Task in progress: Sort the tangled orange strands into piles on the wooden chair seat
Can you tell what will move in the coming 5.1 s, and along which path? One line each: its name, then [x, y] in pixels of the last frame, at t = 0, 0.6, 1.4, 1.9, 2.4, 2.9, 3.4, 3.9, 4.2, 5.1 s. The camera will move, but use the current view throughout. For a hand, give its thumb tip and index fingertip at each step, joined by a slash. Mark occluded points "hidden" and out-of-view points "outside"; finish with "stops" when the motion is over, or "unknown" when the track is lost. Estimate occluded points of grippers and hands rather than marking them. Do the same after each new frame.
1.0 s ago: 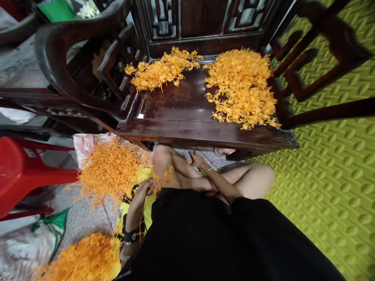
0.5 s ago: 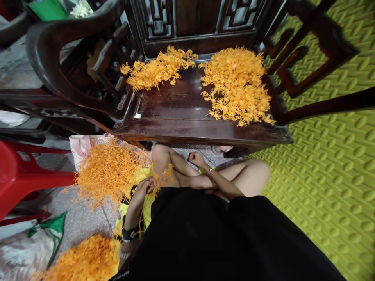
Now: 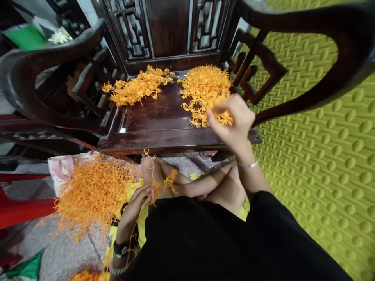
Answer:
branching orange plastic strand: [158, 183] [170, 168] [199, 201] [203, 205] [179, 193] [180, 173] [184, 181] [168, 192] [177, 190] [178, 190]
left hand: [152, 186]/[152, 197] [169, 172]/[178, 176] [194, 204]/[183, 223] [195, 207]/[184, 226] [164, 185]/[158, 202] [164, 172]/[162, 190] [177, 188]/[174, 207] [155, 196]/[153, 217] [167, 186]/[162, 206] [165, 179]/[157, 192]
right hand: [210, 112]/[212, 115] [181, 182]/[177, 150] outside/[290, 175] outside/[328, 181] [319, 78]/[264, 112] [225, 154]/[198, 134] [216, 144]/[209, 155] [322, 122]/[272, 122] [192, 151]/[180, 160] [198, 161]/[201, 178]

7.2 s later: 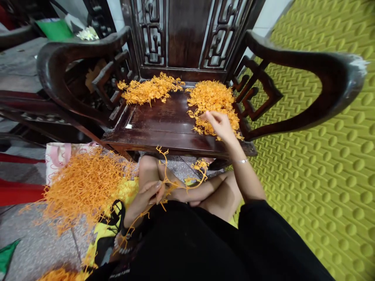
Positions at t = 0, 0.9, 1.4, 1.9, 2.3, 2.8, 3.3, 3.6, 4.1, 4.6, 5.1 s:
branching orange plastic strand: [170, 183] [179, 205] [148, 174] [155, 159] [186, 169] [175, 181] [179, 187] [185, 190] [200, 216] [181, 185] [181, 174]
left hand: [161, 180]/[156, 200] [161, 200]/[154, 219] [144, 160]/[145, 174] [139, 154]/[145, 148] [158, 210]/[167, 216] [169, 173]/[172, 176] [175, 182]/[173, 187] [180, 200]/[177, 205] [186, 223]/[178, 236] [169, 179]/[164, 191] [173, 168]/[169, 181]

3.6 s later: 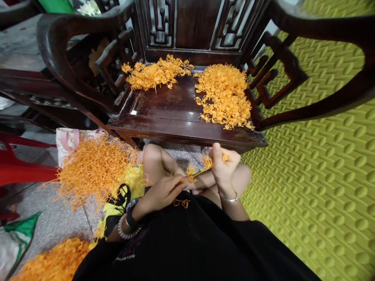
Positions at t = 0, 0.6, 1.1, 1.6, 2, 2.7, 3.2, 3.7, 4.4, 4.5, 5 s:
branching orange plastic strand: [190, 176] [205, 201] [186, 170] [187, 159] [188, 171] [171, 173] [191, 161] [196, 201] [181, 163] [181, 161] [194, 179]
left hand: [184, 185]/[181, 190] [190, 205]/[182, 217] [175, 163]/[169, 175] [179, 153]/[174, 166] [180, 168]/[172, 185] [157, 167]/[147, 182] [184, 159]/[181, 171] [189, 177]/[180, 190] [175, 155]/[175, 167] [177, 156]/[178, 166] [192, 173]/[187, 187]

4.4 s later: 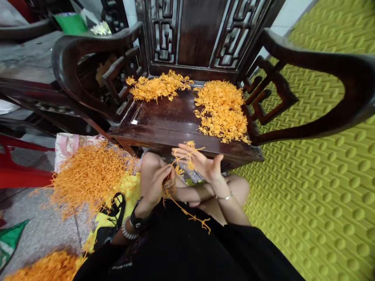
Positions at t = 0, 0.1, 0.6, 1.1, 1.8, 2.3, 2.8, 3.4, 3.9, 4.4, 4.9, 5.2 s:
branching orange plastic strand: [177, 176] [177, 174] [189, 194] [199, 177] [202, 155] [196, 151] [202, 144] [209, 138] [208, 131] [209, 146] [206, 150] [212, 149]
left hand: [172, 167]/[171, 180] [174, 168]/[174, 178] [188, 187]/[182, 201] [204, 152]/[196, 166] [203, 132]/[200, 143] [202, 130]/[198, 138] [206, 120]/[206, 120] [222, 124]/[218, 127] [216, 109]/[216, 106] [229, 122]/[225, 125] [238, 130]/[223, 138] [232, 125]/[218, 136]
right hand: [220, 154]/[181, 146] [203, 173]/[174, 153] [221, 146]/[218, 176] [218, 108]/[227, 130] [231, 83]/[221, 102] [205, 116]/[201, 125] [237, 102]/[240, 125] [243, 101]/[243, 120] [261, 82]/[258, 105] [250, 85]/[248, 109] [239, 85]/[236, 109] [272, 73]/[252, 97]

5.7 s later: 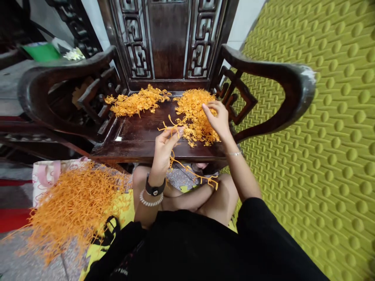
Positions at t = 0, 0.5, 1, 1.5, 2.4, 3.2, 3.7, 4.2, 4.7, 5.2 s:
branching orange plastic strand: [178, 148] [176, 165] [177, 165] [131, 181] [27, 232] [113, 195] [141, 194] [159, 188] [175, 179] [139, 193]
left hand: [182, 131]/[183, 129] [178, 146]/[180, 140] [175, 159]/[174, 171] [131, 177]/[138, 182] [20, 235]/[12, 229] [104, 179]/[112, 181] [140, 181]/[145, 178] [160, 172]/[165, 174] [168, 181]/[171, 179] [126, 188]/[129, 185]
right hand: [201, 106]/[203, 116] [176, 152]/[183, 167] [183, 153]/[182, 168] [207, 132]/[216, 146] [195, 126]/[196, 126] [180, 131]/[177, 127] [167, 123]/[170, 118] [165, 173]/[161, 170] [181, 150]/[176, 154] [139, 174]/[137, 173]

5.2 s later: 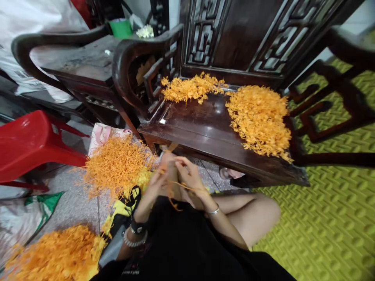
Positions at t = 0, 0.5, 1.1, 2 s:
tangled bunch of orange sprigs: [192, 88] [192, 88] [188, 90] [178, 115]
left hand: [163, 170]/[164, 169] [116, 154]/[116, 153] [153, 135]/[161, 133] [141, 113]/[138, 98]
right hand: [179, 162]/[176, 161] [200, 164]/[196, 167] [200, 88]/[199, 89] [184, 90]/[196, 93]

